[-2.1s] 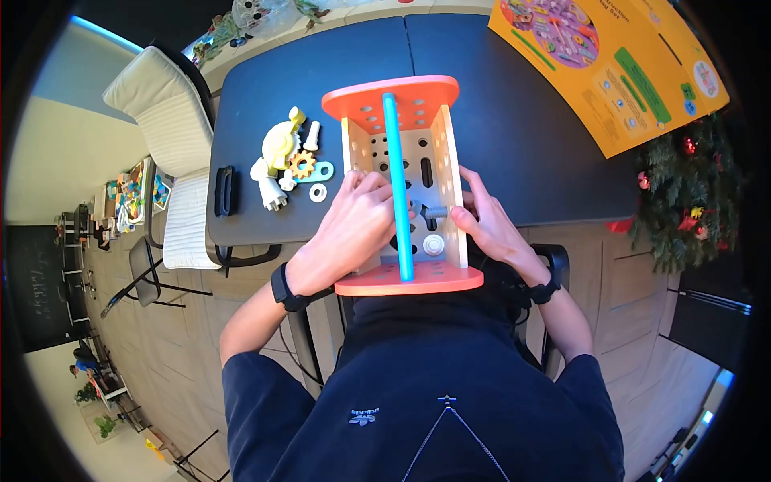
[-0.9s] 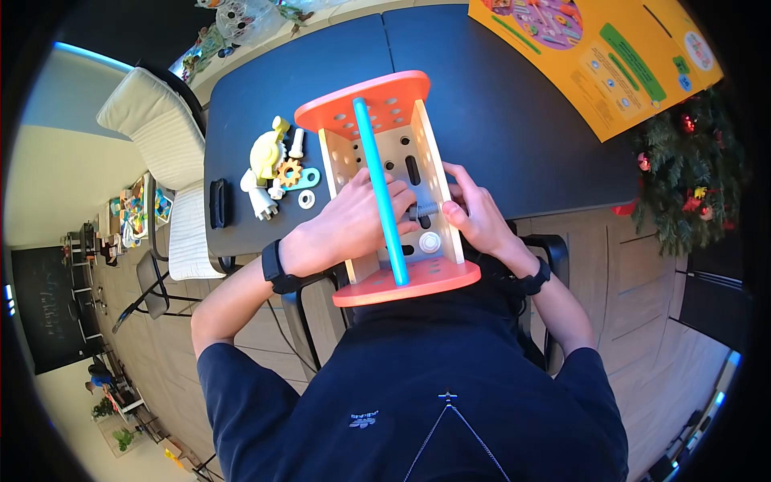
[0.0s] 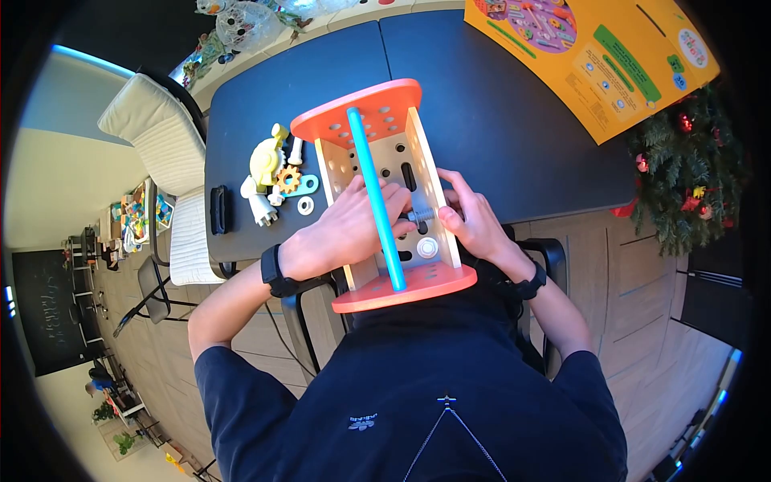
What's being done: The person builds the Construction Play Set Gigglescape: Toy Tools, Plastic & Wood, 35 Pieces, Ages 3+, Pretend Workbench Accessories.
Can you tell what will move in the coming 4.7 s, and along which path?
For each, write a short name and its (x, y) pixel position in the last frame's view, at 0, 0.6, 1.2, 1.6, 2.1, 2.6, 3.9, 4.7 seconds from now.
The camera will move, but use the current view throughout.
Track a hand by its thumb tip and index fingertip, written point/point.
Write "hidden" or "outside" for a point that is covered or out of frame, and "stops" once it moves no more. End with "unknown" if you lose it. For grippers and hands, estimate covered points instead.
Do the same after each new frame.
left hand: (411, 229)/(400, 214) (409, 230)/(401, 212) (407, 229)/(401, 213) (412, 227)/(403, 212) (411, 222)/(403, 206) (412, 227)/(405, 209) (426, 218)/(411, 211) (427, 213)/(411, 210)

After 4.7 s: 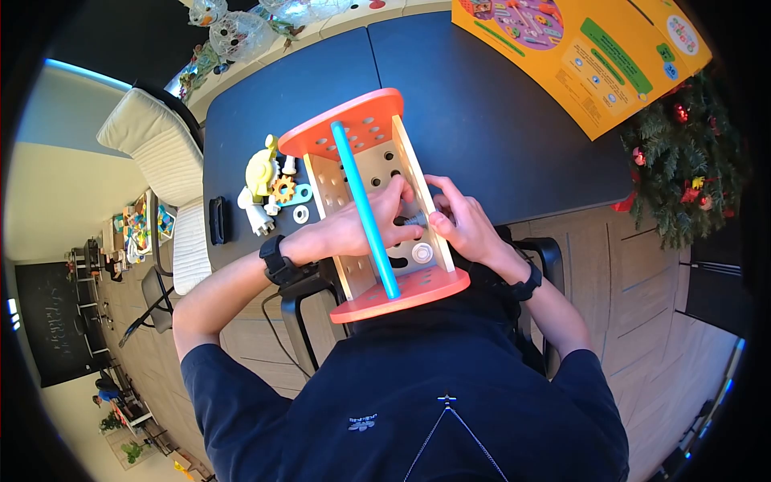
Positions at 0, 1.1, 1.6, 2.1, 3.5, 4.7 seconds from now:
wooden toy toolbox with red ends: (372, 205) (369, 203) (386, 179) (378, 122) (368, 127) (368, 127)
orange gear: (283, 189) (283, 189) (283, 189) (283, 189) (283, 189) (345, 219)
white toy bolt: (289, 165) (289, 165) (289, 165) (289, 165) (333, 215) (333, 214)
gray toy nut: (417, 221) hidden (430, 199) hidden hidden hidden
left hand: (418, 219)/(403, 216) (418, 218)/(408, 215) (392, 217)/(392, 200) (290, 193)/(282, 177) (313, 227)/(311, 223) (328, 246)/(305, 228)
right hand: (427, 217)/(424, 179) (422, 211)/(422, 193) (439, 181)/(425, 169) (419, 165)/(397, 157) (326, 232)/(315, 210) (323, 238)/(316, 209)

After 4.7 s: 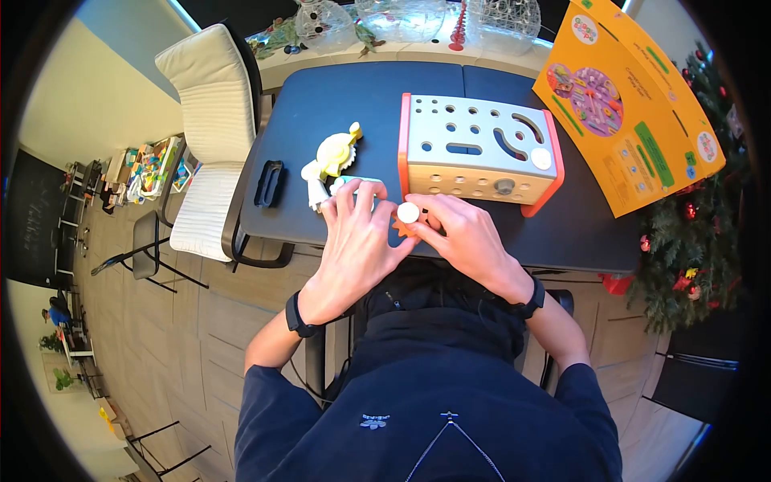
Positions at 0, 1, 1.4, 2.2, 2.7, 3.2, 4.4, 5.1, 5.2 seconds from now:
wooden toy toolbox with red ends: (477, 149) (482, 146) (481, 147) (487, 149) (489, 149) (494, 155) stops
orange gear: (407, 223) (455, 206) (454, 200) (466, 194) (472, 194) (492, 198) (495, 194) (499, 186) (495, 173)
white toy bolt: (408, 213) (457, 199) (458, 197) (468, 198) (474, 198) (493, 202) (496, 201) (503, 191) (499, 177)
white toy bolt: (339, 188) (339, 188) (339, 188) (339, 188) (339, 188) (339, 188) (406, 136) (420, 134) (415, 130)
gray toy bolt: (504, 186) (504, 184) (505, 185) (516, 187) (519, 187) (530, 187) (533, 188) (540, 182) (537, 169)
left hand: (406, 238)/(392, 214) (456, 211)/(459, 145) (456, 211)/(454, 149) (470, 202)/(460, 155) (474, 200)/(466, 158) (339, 193)/(330, 180) (397, 139)/(395, 125) (403, 152)/(397, 127) (373, 162)/(369, 142)
right hand: (412, 227)/(413, 200) (468, 216)/(470, 197) (469, 210)/(469, 189) (491, 196)/(476, 183) (493, 200)/(481, 186) (493, 214)/(502, 191) (543, 195)/(546, 185) (558, 200)/(567, 183) (559, 193)/(568, 177)

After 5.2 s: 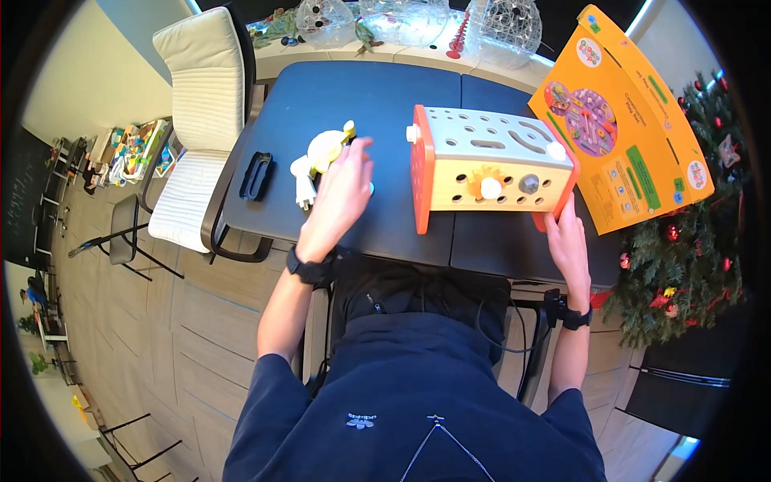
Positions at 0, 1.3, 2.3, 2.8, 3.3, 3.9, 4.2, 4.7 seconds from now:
wooden toy toolbox with red ends: (492, 166) (465, 138) (468, 141) (468, 141) (468, 141) (474, 157) (474, 167) (475, 169)
orange gear: (487, 183) (447, 98) (448, 100) (448, 100) (448, 100) (450, 114) (456, 124) (457, 125)
white toy bolt: (490, 188) (447, 89) (448, 93) (448, 93) (448, 93) (451, 106) (457, 117) (458, 116)
white toy bolt: (412, 134) (393, 136) (393, 141) (393, 141) (393, 141) hidden hidden hidden
white toy nut: hidden (411, 208) (436, 188) (420, 199) (423, 181) (422, 173) (415, 159) (412, 159)
gray toy bolt: (529, 183) (486, 100) (489, 102) (489, 102) (489, 102) (492, 115) (500, 131) (499, 131)
left hand: (368, 162)/(366, 142) (426, 217)/(414, 199) (439, 235)/(445, 191) (421, 238)/(424, 201) (372, 146)/(373, 143) (417, 113)/(403, 102) (419, 117)/(413, 106) (417, 117)/(413, 107)
right hand: (549, 208)/(558, 193) (538, 123)/(540, 122) (437, 198)/(437, 194) (427, 209)/(421, 195) (424, 188)/(427, 168) (428, 184)/(428, 166) (418, 167)/(419, 149) (413, 166)/(416, 154)

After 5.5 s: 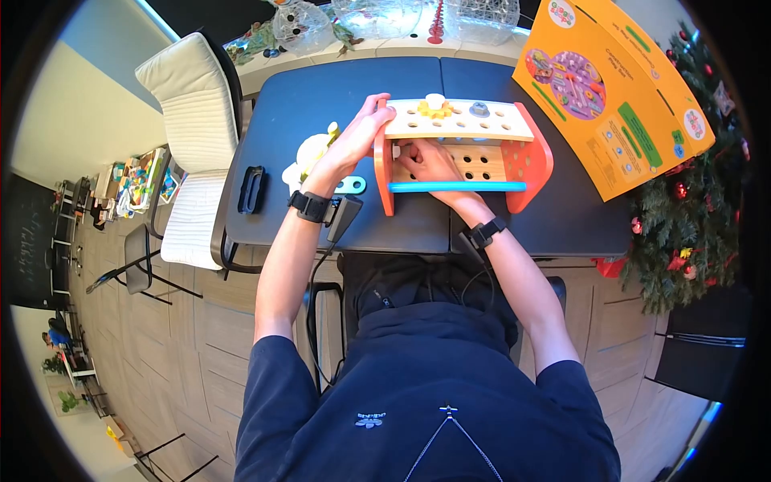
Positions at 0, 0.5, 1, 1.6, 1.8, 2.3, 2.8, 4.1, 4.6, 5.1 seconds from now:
wooden toy toolbox with red ends: (460, 149) (460, 149) (460, 149) (460, 149) (460, 149) (461, 151) (460, 153) (439, 151) stops
yellow toy circular saw: (310, 153) (310, 153) (310, 153) (310, 153) (310, 153) (310, 153) (310, 153) (312, 159) (278, 78) (361, 103)
orange gear: (435, 108) (435, 108) (435, 108) (434, 109) (434, 108) (435, 109) (435, 130) (421, 189) stops
white toy bolt: (435, 100) (435, 100) (434, 100) (434, 100) (434, 100) (436, 100) (435, 125) (424, 196) stops
gray toy bolt: (479, 108) (479, 108) (479, 108) (479, 109) (479, 109) (480, 109) (488, 128) (474, 196) stops
left hand: (391, 109)/(389, 98) (392, 109)/(391, 100) (393, 109)/(390, 100) (392, 109)/(391, 99) (392, 110)/(389, 98) (400, 139)/(374, 112) (389, 195)/(356, 150) (310, 187)/(287, 160) (320, 86)/(326, 83) (393, 107)/(375, 67)
right hand: (401, 157)/(402, 145) (402, 160)/(402, 146) (399, 159)/(398, 140) (397, 155)/(398, 149) (396, 154)/(397, 150) (473, 228)/(466, 220) (537, 196)/(549, 166) (542, 208)/(560, 157) (507, 155)/(498, 119) (442, 126)/(420, 97)

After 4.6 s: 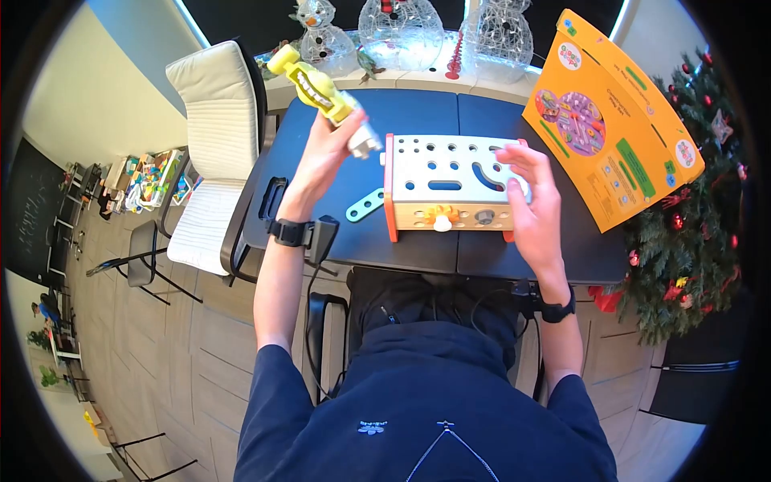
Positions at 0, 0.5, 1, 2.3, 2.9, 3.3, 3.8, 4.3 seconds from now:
yellow toy circular saw: (323, 96) (394, 128) (400, 131) (406, 124) stops
teal three-hole strip: (366, 205) (366, 205) (366, 205) (366, 205) (349, 171) (411, 156) stops
left hand: (356, 110)/(360, 107) (419, 135)/(406, 98) (412, 135)/(409, 99) (390, 140)/(390, 91) (343, 186)/(334, 174) (392, 173)/(396, 149) (400, 181)/(405, 146) (398, 179)/(381, 132)
right hand: (513, 182)/(508, 150) (460, 155)/(443, 129) (443, 137)/(413, 96) (443, 159)/(431, 116) (436, 147)/(435, 100) (444, 125)/(439, 99) (448, 128)/(441, 101) (442, 176)/(427, 127)

